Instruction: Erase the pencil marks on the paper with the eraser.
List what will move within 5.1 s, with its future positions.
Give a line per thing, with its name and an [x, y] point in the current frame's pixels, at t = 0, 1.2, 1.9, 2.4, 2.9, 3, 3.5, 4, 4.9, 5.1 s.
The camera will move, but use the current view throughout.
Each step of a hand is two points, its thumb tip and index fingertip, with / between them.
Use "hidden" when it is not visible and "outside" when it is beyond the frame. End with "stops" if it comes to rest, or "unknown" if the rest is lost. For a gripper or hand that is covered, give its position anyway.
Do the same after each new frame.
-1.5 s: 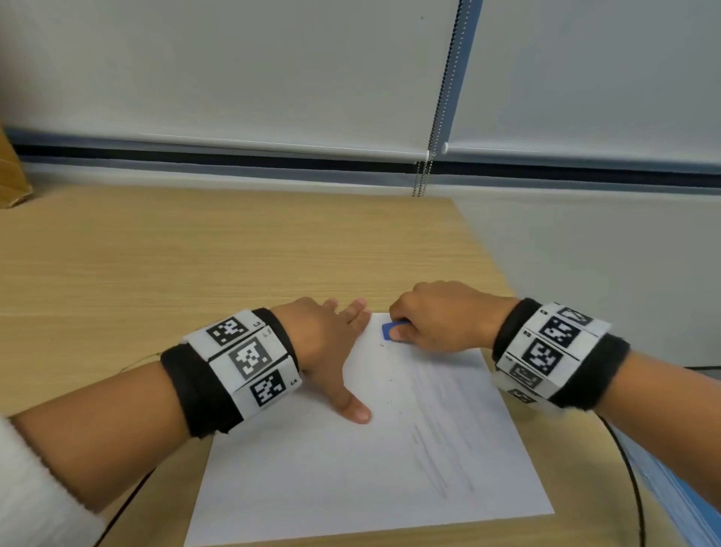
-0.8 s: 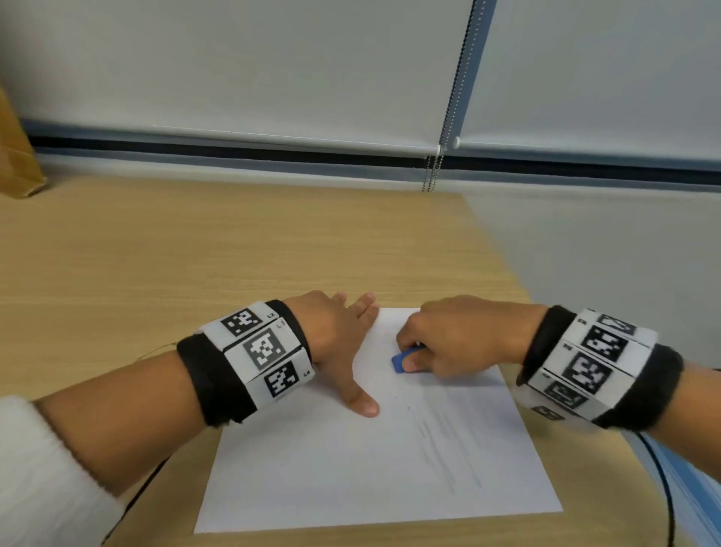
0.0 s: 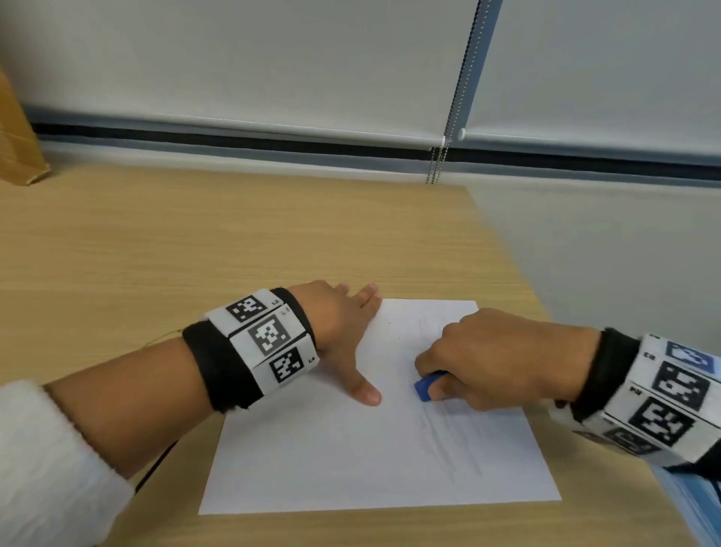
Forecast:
small blue eraser: [427, 387] [413, 367] [398, 397] [424, 459] [412, 418] [430, 462] [427, 443] [394, 371] [427, 436] [428, 449]
left hand: [374, 405]/[379, 293] [385, 447]/[384, 326] [370, 466]/[401, 332] [368, 467]/[399, 333] [368, 466]/[399, 333] [367, 467]/[398, 333] [369, 468]/[401, 334] [370, 469]/[390, 327] stops
right hand: [428, 381]/[443, 378] [414, 366]/[431, 369] [399, 399]/[408, 393] [428, 444]/[442, 440] [418, 413]/[427, 408] [437, 451]/[445, 445] [430, 434]/[449, 427] [393, 372]/[406, 367] [433, 433]/[449, 427] [432, 449]/[445, 442]

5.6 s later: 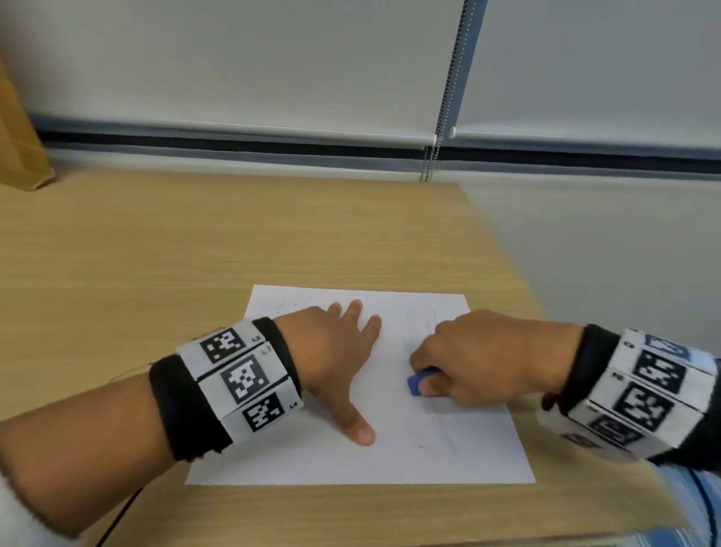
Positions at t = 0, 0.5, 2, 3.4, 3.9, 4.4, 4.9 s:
small blue eraser: [419, 382] [401, 331] [417, 309] [411, 339] [408, 355] [409, 351] [427, 386]
left hand: [364, 443]/[380, 310] [366, 441]/[377, 306] [363, 440]/[391, 303] [362, 439]/[389, 302] [366, 427]/[387, 300] [356, 440]/[387, 304] [357, 435]/[389, 302]
right hand: [419, 382]/[444, 380] [399, 330]/[426, 331] [411, 313]/[443, 315] [412, 338]/[436, 340] [409, 349]/[432, 350] [409, 348]/[432, 347] [430, 380]/[449, 378]

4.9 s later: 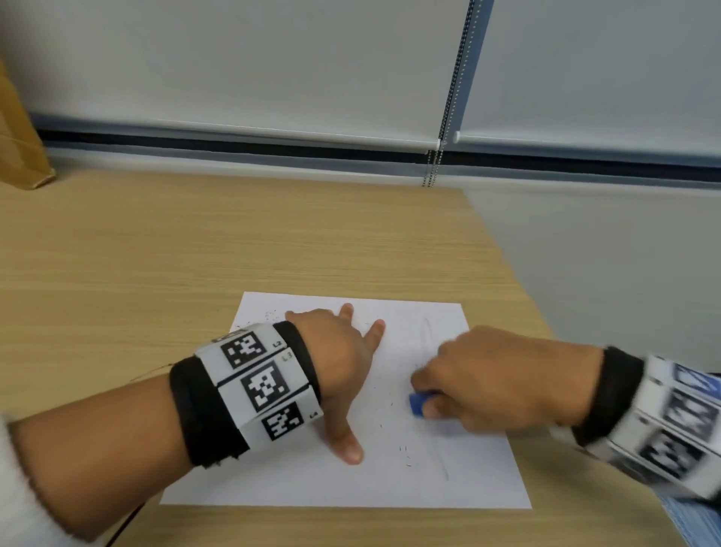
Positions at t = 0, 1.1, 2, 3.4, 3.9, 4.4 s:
small blue eraser: [420, 403] [432, 428] [403, 388] [430, 418] [449, 461] [445, 428]
right hand: [423, 396]/[444, 395] [436, 425]/[455, 418] [407, 382]/[424, 379] [436, 418]/[456, 415] [455, 456]/[481, 455] [442, 424]/[471, 427]

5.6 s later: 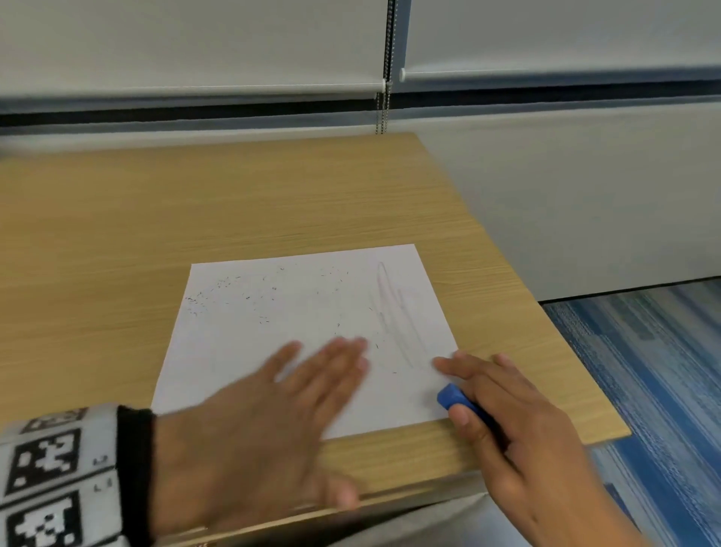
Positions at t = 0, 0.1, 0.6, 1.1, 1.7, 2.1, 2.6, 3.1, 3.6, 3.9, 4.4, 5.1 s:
small blue eraser: [454, 399] [453, 399] [454, 398] [456, 398] [439, 378] [398, 368] [404, 389] [384, 404] [391, 282] [372, 279] [390, 324] [411, 355]
left hand: [367, 479]/[359, 367] [365, 451]/[344, 330] [386, 461]/[396, 336] [370, 512]/[407, 405] [345, 424]/[379, 314] [342, 424]/[384, 307] [342, 428]/[385, 307] [342, 425]/[383, 301] [350, 353]/[366, 269] [350, 352]/[371, 259] stops
right hand: [455, 404]/[438, 396] [456, 406]/[436, 396] [456, 405]/[440, 404] [456, 406]/[437, 400] [430, 385]/[435, 397] [381, 364]/[398, 377] [393, 394]/[413, 416] [369, 408]/[390, 421] [393, 282]/[391, 280] [368, 279]/[366, 276] [393, 315]/[392, 308] [411, 349]/[410, 341]

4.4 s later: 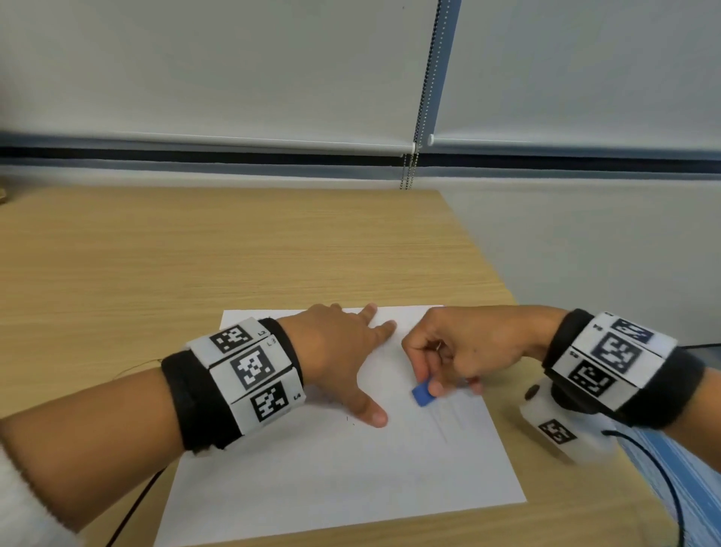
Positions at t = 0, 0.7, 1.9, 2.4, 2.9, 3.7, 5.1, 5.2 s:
small blue eraser: [425, 392] [448, 430] [422, 332] [418, 334] [413, 328] [412, 332] [418, 316] [423, 335]
right hand: [427, 383]/[428, 377] [448, 423]/[448, 415] [420, 331]/[418, 320] [421, 333]/[423, 327] [414, 326]/[414, 321] [413, 333]/[412, 326] [417, 319]/[418, 310] [426, 339]/[427, 330]

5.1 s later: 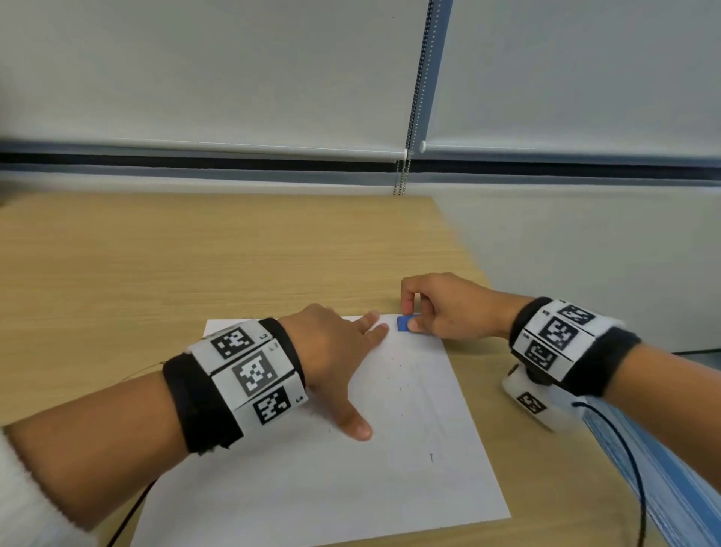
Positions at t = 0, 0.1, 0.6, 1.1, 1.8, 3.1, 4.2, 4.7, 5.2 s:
small blue eraser: [406, 323] [411, 342] [411, 379] [408, 380] [425, 355] [444, 414] [424, 386] [446, 458] [408, 414]
left hand: [364, 433]/[392, 321] [364, 434]/[392, 321] [363, 436]/[402, 330] [360, 437]/[399, 331] [363, 437]/[407, 334] [362, 435]/[404, 331] [360, 436]/[418, 345] [361, 436]/[415, 343] [361, 433]/[410, 342]
right hand: [405, 326]/[406, 317] [414, 346]/[414, 337] [411, 382]/[412, 373] [409, 384]/[413, 376] [425, 360]/[429, 351] [442, 414]/[449, 407] [421, 389]/[426, 381] [447, 462]/[454, 453] [408, 420]/[411, 410]

